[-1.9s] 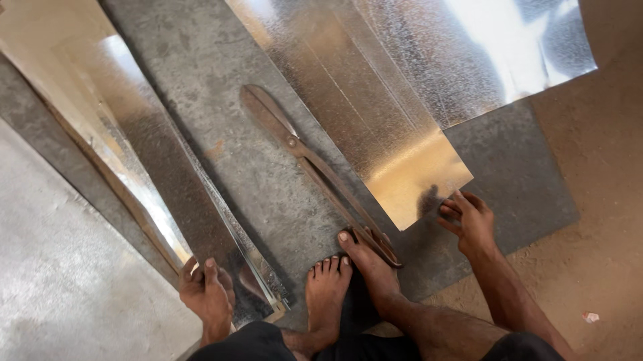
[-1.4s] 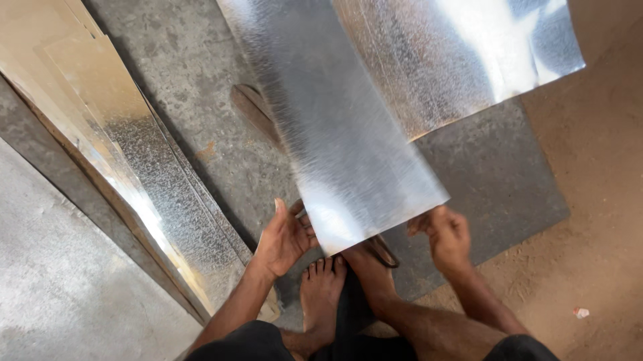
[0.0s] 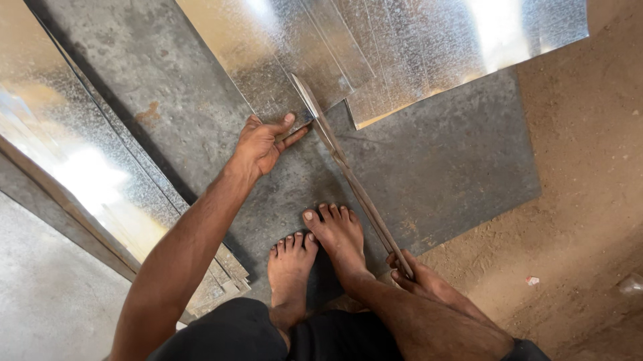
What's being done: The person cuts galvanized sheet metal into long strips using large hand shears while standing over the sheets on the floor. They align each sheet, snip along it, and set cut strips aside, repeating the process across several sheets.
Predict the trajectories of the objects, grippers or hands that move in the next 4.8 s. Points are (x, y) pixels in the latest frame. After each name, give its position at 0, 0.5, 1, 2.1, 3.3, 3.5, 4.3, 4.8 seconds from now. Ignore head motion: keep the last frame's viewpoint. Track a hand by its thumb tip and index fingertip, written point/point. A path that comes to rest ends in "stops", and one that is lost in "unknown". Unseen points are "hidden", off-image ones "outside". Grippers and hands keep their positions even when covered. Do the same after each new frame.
large rusty hand shears: (344, 168) (347, 165) (347, 167) (344, 168) (314, 129) (303, 119) (254, 73) (249, 59)
long galvanized sheet panel: (276, 40) (278, 43) (275, 43) (296, 81) (292, 86) (290, 84) (308, 52) (306, 45)
galvanized metal strip: hidden hidden hidden hidden hidden hidden (231, 86) (244, 94)
left hand: (295, 114)/(293, 107) (292, 109)/(287, 103) (292, 112)/(282, 105) (302, 138)/(302, 131) (324, 188)/(325, 184) (321, 178)/(318, 185) (316, 184)/(320, 186) (320, 191)/(324, 191)
right hand: (392, 274)/(388, 266) (400, 264)/(405, 255) (397, 262)/(405, 273) (396, 257)/(406, 267) (385, 250)/(384, 238) (373, 238)/(371, 224) (349, 197)/(351, 167) (340, 170)/(342, 157)

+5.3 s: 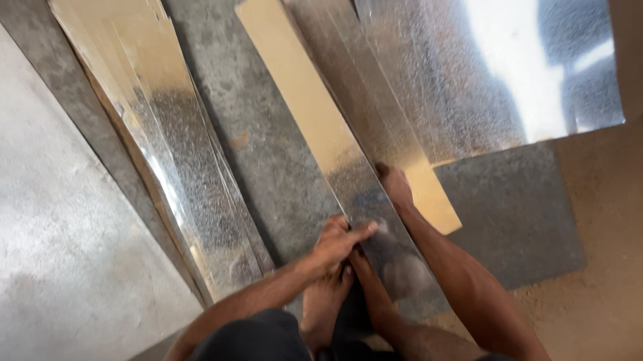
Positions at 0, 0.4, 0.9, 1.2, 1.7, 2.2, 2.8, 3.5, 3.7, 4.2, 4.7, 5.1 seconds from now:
large rusty hand shears: (330, 85) (327, 116) (340, 163) (340, 163) (340, 163) (340, 163) (340, 163) (354, 192) (350, 169) (391, 224) (383, 203) (381, 206)
long galvanized sheet panel: (372, 100) (372, 100) (363, 110) (364, 113) (363, 125) (364, 134) (353, 155) (316, 101) (305, 99) (313, 103) (321, 116) (322, 117)
galvanized metal strip: (337, 155) (243, 155) (181, 144) (206, 156) stops
left hand: (373, 226)/(374, 229) (263, 209)/(260, 200) (236, 259)/(196, 241) (291, 235)/(280, 209) (357, 205)/(359, 186) (355, 220)/(349, 204) (364, 242)/(367, 230) (330, 158)/(327, 150) (319, 141)/(319, 131) (333, 149)/(327, 137) (341, 161)/(336, 150) (342, 161)/(337, 149)
right hand: (369, 168)/(371, 165) (359, 215)/(378, 209) (414, 223)/(440, 197) (415, 216)/(447, 189) (437, 221)/(438, 215) (426, 227)/(425, 222) (403, 226)/(398, 220) (367, 248)/(382, 235) (398, 253)/(416, 240) (435, 329)/(437, 303) (417, 300)/(419, 296) (420, 301)/(426, 296)

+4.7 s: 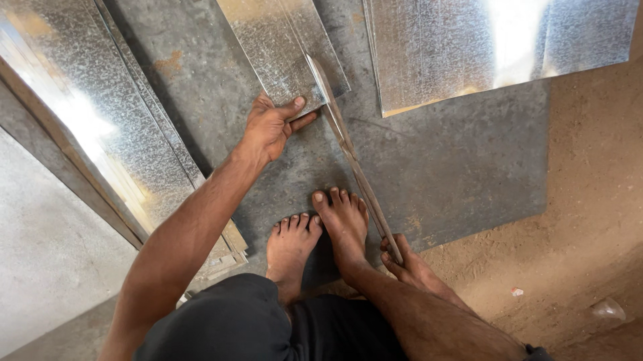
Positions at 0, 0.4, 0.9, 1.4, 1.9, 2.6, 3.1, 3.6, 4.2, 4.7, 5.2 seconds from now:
large rusty hand shears: (353, 160) (350, 161) (348, 161) (350, 162) (352, 163) (355, 157) (351, 154) (329, 105) (323, 98) (303, 69) (258, 15)
long galvanized sheet panel: (276, 30) (277, 33) (268, 20) (277, 43) (283, 69) (282, 61) (290, 84) (289, 71) (282, 66) (287, 63) (279, 64)
left hand: (303, 97)/(297, 82) (304, 97)/(298, 80) (299, 90)/(291, 77) (322, 145)/(319, 134) (345, 190)/(347, 183) (317, 134)/(315, 124) (335, 177)/(336, 169) (336, 178)/(337, 175) (331, 172)/(337, 169) (336, 182)/(338, 179) (335, 184)/(341, 181)
right hand: (381, 254)/(383, 249) (383, 253)/(390, 247) (380, 248)/(390, 260) (381, 252)/(384, 250) (383, 263)/(384, 245) (393, 256)/(404, 266) (387, 252)/(392, 256) (379, 233)/(383, 204) (376, 225)/(382, 212) (360, 208)/(369, 198) (346, 175)/(358, 144)

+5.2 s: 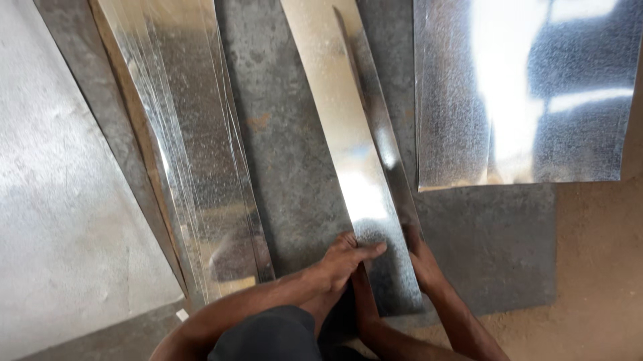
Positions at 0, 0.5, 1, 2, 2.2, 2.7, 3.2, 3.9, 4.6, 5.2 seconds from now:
large rusty hand shears: (369, 120) (366, 118) (377, 162) (381, 185) (381, 183) (382, 185) (383, 179) (362, 180) stops
long galvanized sheet panel: (352, 145) (353, 153) (360, 126) (357, 188) (357, 186) (358, 188) (364, 214) (278, 131) (187, 122) (226, 149)
narrow metal offcut: hidden hidden hidden (390, 185) (390, 185) (390, 185) (390, 185) (390, 185) (395, 222) (399, 229)
left hand: (383, 247)/(386, 245) (373, 251)/(380, 249) (404, 252)/(409, 249) (364, 184)/(360, 176) (362, 185)/(359, 177) (361, 188)/(359, 178) (367, 209)/(365, 200) (285, 124)/(267, 123) (211, 125)/(160, 85) (303, 259)/(303, 241)
right hand: (390, 241)/(399, 216) (385, 242)/(391, 230) (390, 279)/(401, 272) (396, 287)/(399, 285) (397, 287)/(398, 284) (402, 285)/(404, 287) (402, 285)/(403, 279) (380, 277)/(393, 276) (408, 272)/(418, 261) (388, 236)/(400, 227)

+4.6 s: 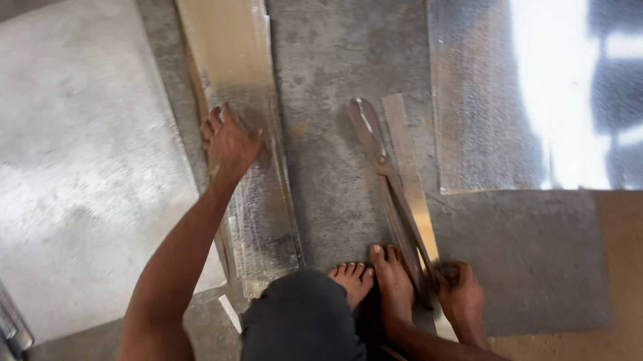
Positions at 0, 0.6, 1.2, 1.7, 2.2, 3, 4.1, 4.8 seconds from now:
large rusty hand shears: (390, 186) (390, 186) (390, 186) (390, 186) (390, 186) (412, 234) (444, 247) (438, 235)
long galvanized sheet panel: (244, 125) (262, 133) stops
narrow metal offcut: (422, 221) (433, 220) outside outside stops
large scribed galvanized sheet: (543, 80) (543, 80) (543, 80) (543, 80) (526, 107) (444, 111) (443, 124) (437, 148)
left hand: (262, 132)/(228, 101) (333, 248)/(333, 232) (354, 229)/(358, 218) (444, 167)/(445, 166) (486, 154)/(479, 159) (387, 204)/(386, 198) (392, 171)/(385, 165) (403, 194)/(398, 183)
right hand: (439, 276)/(450, 266) (417, 236)/(428, 228) (622, 327)/(624, 325) (591, 201)/(591, 199) (614, 167)/(599, 172) (416, 257)/(424, 250) (388, 260)/(393, 244) (390, 259)/(390, 243)

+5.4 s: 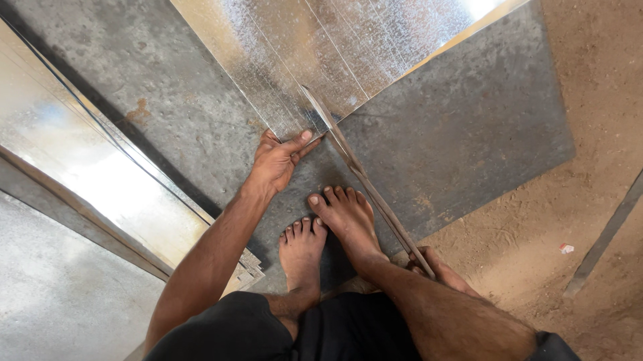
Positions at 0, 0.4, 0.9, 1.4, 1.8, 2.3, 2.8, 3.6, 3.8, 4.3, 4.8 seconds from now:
large rusty hand shears: (362, 175) (364, 177) (367, 175) (358, 165) (344, 152) (347, 148) (318, 124) (277, 95) (282, 97) (206, 49) (180, 29)
large scribed galvanized sheet: (327, 42) (329, 34) (328, 30) (337, 34) (343, 40) (339, 29) (342, 29) (336, 17) (333, 14) outside outside
left hand: (309, 131)/(307, 117) (303, 125)/(300, 113) (310, 133)/(299, 123) (325, 156)/(322, 150) (335, 184)/(338, 176) (298, 139)/(296, 128) (308, 160)/(310, 149) (309, 168)/(312, 166) (308, 163)/(311, 157) (305, 171)/(310, 165) (308, 172)/(312, 172)
right hand: (329, 218)/(316, 198) (330, 220)/(319, 200) (406, 257)/(405, 244) (411, 251)/(421, 258) (409, 246)/(406, 229) (411, 239)/(421, 248) (403, 231)/(401, 219) (391, 216)/(386, 195) (395, 211)/(393, 200) (350, 180)/(350, 154) (332, 161)/(333, 131)

